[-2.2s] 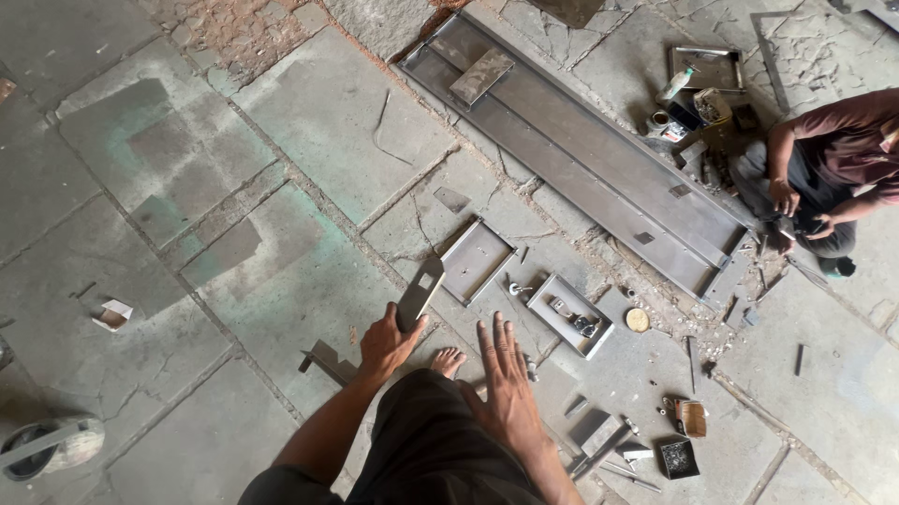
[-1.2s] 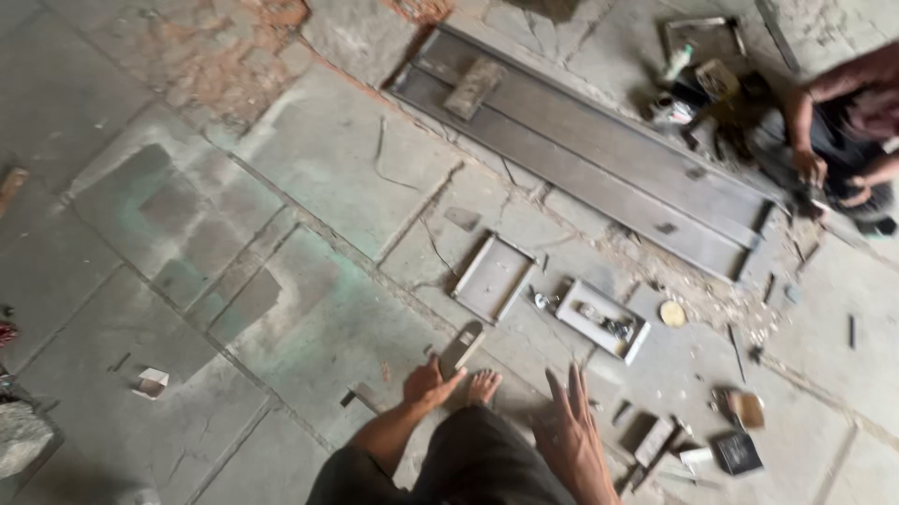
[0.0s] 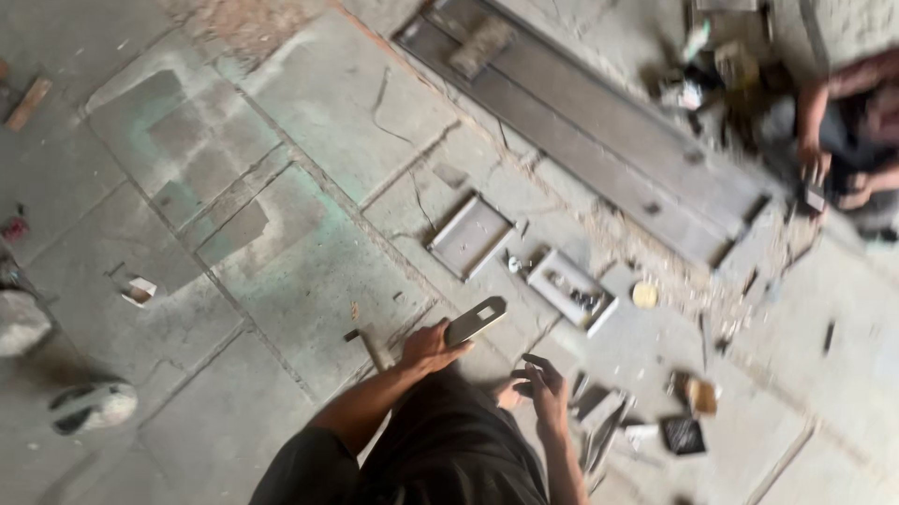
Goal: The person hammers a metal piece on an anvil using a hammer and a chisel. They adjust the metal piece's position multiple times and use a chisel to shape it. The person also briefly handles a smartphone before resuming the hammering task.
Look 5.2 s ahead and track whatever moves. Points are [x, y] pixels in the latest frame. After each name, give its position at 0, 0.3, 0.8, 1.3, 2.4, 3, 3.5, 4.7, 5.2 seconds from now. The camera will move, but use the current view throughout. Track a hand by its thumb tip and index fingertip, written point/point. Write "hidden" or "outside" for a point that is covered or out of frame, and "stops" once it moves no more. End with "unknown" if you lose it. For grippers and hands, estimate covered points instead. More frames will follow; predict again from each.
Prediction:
flat metal strip with square hole: [461, 330] [479, 350] [501, 345] [532, 324] [545, 310] [544, 312] [550, 308] [555, 300] [554, 295]
steel anvil block: [596, 418] [596, 418] [596, 418] [628, 393] [574, 325] stops
ball-peen hammer with dark handle: [611, 429] [611, 429] [611, 429] [611, 429] [611, 429] [622, 429] [598, 417] hidden [583, 350]
left hand: [468, 348]/[448, 333] [481, 369]/[463, 337] [499, 354]/[496, 327] [525, 332]/[539, 313] [538, 318]/[554, 302] [535, 320]/[552, 304] [541, 316]/[557, 302] [544, 305]/[571, 294] [541, 301]/[565, 291]
right hand: [530, 366]/[525, 357] [539, 415]/[537, 410] [518, 428]/[522, 429] [602, 417]/[625, 432] [576, 376]/[581, 374] [600, 441]/[624, 445] [579, 403]/[581, 407] unknown

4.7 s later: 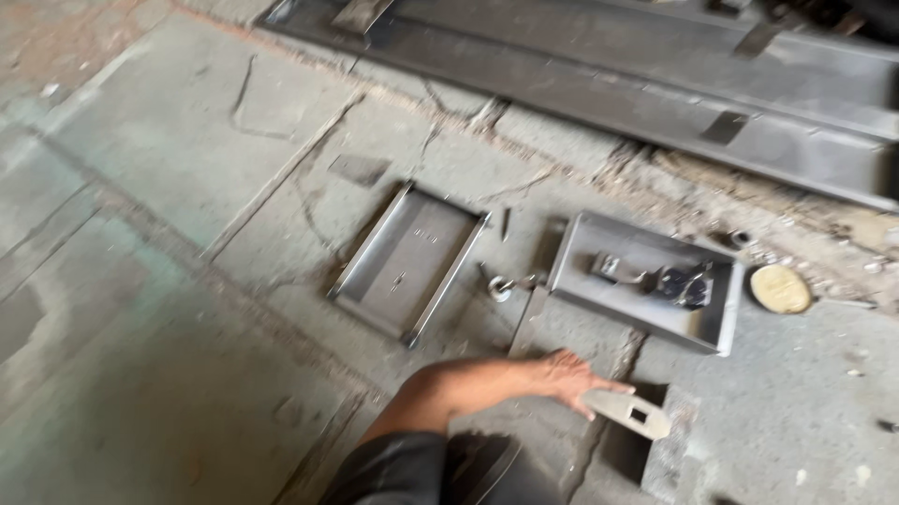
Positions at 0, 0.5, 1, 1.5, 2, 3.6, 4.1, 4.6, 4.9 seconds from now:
flat metal strip with square hole: [608, 404] [603, 395] [600, 432] [596, 431] [597, 423] [586, 399] [595, 335] [593, 361] [605, 373]
ball-peen hammer with dark handle: hidden [725, 501] [701, 490] [693, 493] [698, 488] [688, 489] [686, 477] [683, 466] [682, 460]
left hand: [590, 421]/[635, 384] [583, 416]/[623, 381] [578, 452]/[622, 413] [578, 457]/[616, 416] [577, 454]/[619, 412] [567, 419]/[604, 383] [582, 357]/[605, 322] [599, 353]/[571, 353] [609, 362]/[569, 356]

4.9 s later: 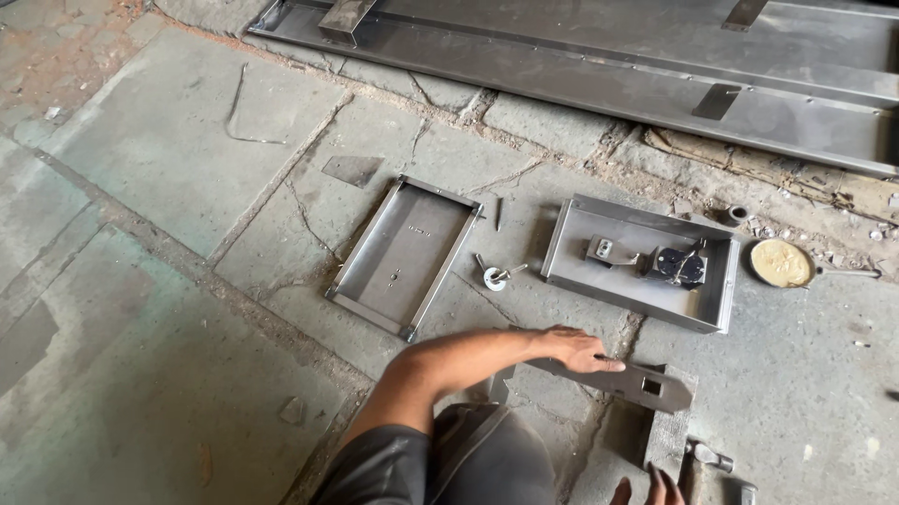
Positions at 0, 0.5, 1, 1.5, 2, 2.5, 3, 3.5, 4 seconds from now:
flat metal strip with square hole: [615, 380] [617, 381] [594, 387] [603, 439] [618, 426] [614, 427] [611, 432] [614, 433] [619, 436]
ball-peen hammer with dark handle: [698, 474] [689, 464] [689, 464] [689, 464] outside outside outside outside outside
left hand: [619, 369]/[577, 364] [619, 369]/[596, 359] [626, 373]/[627, 349] [634, 428]/[624, 394] [638, 452]/[618, 428] [637, 453]/[618, 425] [630, 455]/[611, 425] [634, 460]/[607, 434] [639, 465]/[605, 438]
right hand: [631, 469]/[658, 458] [649, 450]/[676, 440] [643, 448]/[689, 448] outside outside outside outside outside outside

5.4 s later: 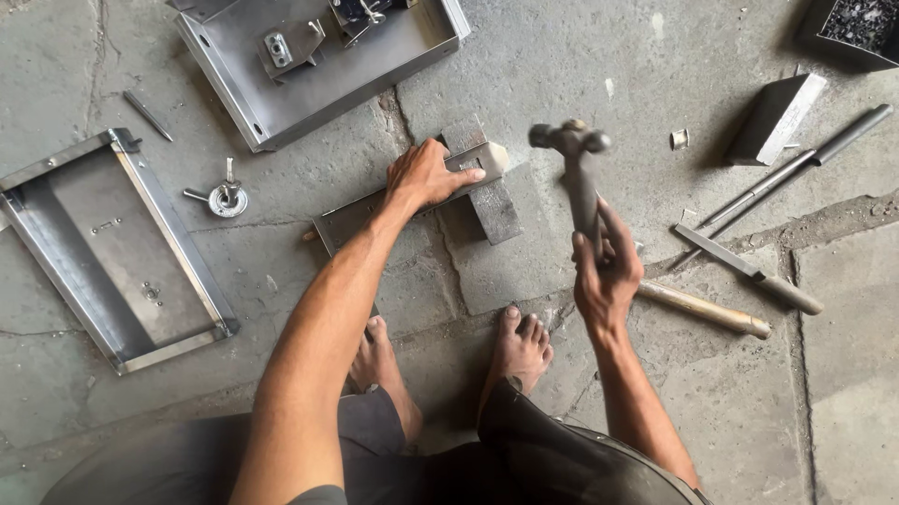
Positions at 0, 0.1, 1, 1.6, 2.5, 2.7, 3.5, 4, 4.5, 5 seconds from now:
ball-peen hammer with dark handle: [584, 210] [583, 210] [615, 205] [551, 199] [606, 200] [580, 216] [573, 212] [542, 209] [552, 205] [566, 217]
left hand: [483, 177]/[442, 178] [484, 178]/[443, 176] [486, 176]/[445, 161] [485, 180]/[445, 164] [478, 179]/[442, 164] [478, 176]/[439, 154] [476, 187]/[439, 170] [474, 189]/[436, 178] stops
right hand: [579, 235]/[600, 206] [573, 239]/[593, 212] [591, 239]/[611, 211] [572, 217]/[597, 186] [575, 225]/[601, 195] [568, 234]/[586, 206] [556, 223]/[576, 189] [548, 211]/[565, 174] [547, 220]/[556, 185] [550, 230]/[559, 193]

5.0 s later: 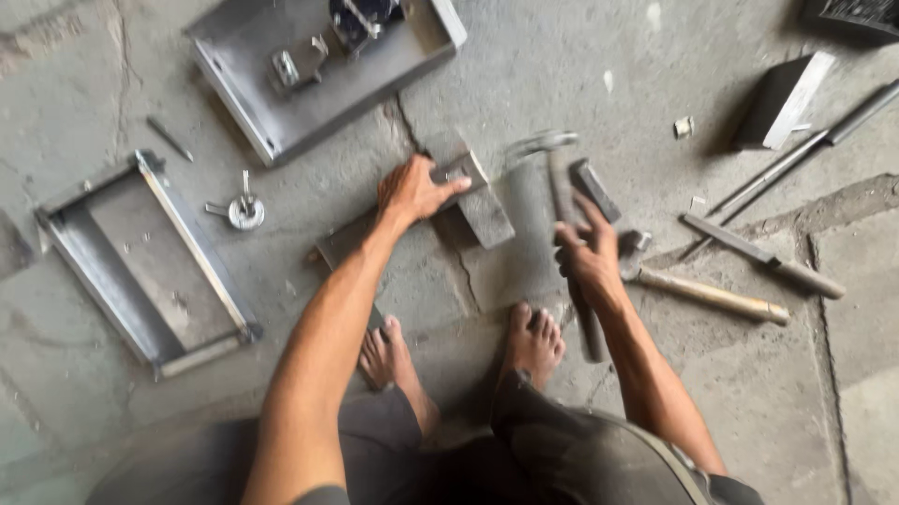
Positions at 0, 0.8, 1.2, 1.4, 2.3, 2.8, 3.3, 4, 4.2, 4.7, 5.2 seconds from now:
ball-peen hammer with dark handle: [566, 215] [539, 214] [525, 217] [549, 215] [520, 200] [520, 199] [574, 195] [561, 198] [551, 196] [542, 196] [542, 211]
right hand: [550, 228]/[559, 191] [537, 224]/[549, 182] [550, 239]/[550, 209] [554, 238]/[554, 212] [539, 223]/[536, 189] [541, 228]/[535, 187] [566, 220]/[580, 183] [548, 215]/[559, 173] [544, 212]/[559, 170] [533, 209]/[548, 168] [534, 232]/[547, 190]

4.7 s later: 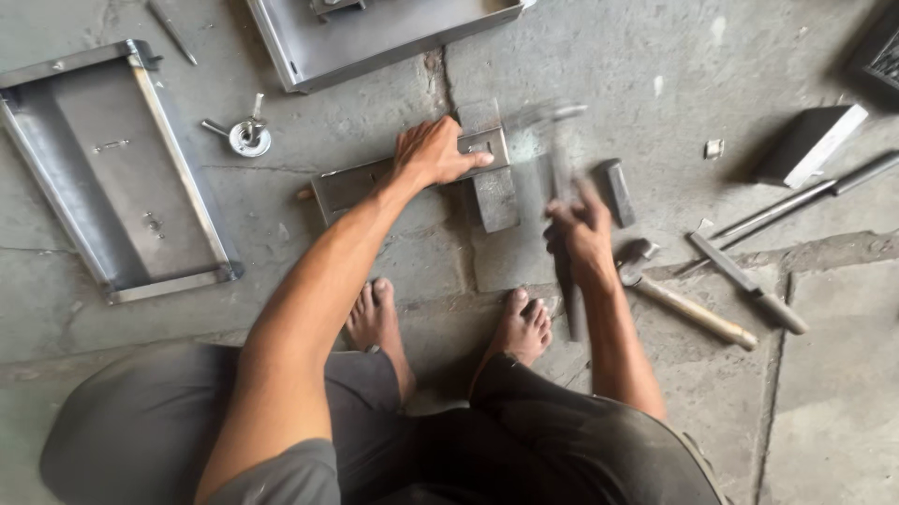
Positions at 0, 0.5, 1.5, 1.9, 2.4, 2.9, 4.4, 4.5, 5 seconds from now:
flat metal strip with square hole: [462, 149] [449, 149] [453, 154] [452, 148] [443, 154] [442, 156] [389, 146] [385, 132] [232, 134]
steel anvil block: [490, 175] [490, 175] [490, 175] [490, 175] [490, 175] [490, 175] [490, 175] [490, 175] [442, 163]
ball-peen hammer with dark handle: [562, 194] [560, 205] [568, 198] [548, 215] [543, 229] [505, 255] [545, 420] stops
left hand: [482, 162]/[443, 157] [479, 163]/[442, 154] [477, 168]/[436, 157] [475, 167]/[433, 154] [468, 165]/[434, 146] [463, 171]/[440, 149] [359, 154]/[387, 116] [341, 149]/[377, 110] [255, 168]/[253, 118]
right hand: [549, 205]/[570, 168] [544, 228]/[563, 189] [536, 211]/[551, 174] [537, 223]/[548, 189] [539, 217]/[559, 175] [539, 244]/[554, 212] [486, 240]/[519, 207] [441, 234]/[494, 192] [481, 204]/[482, 150]

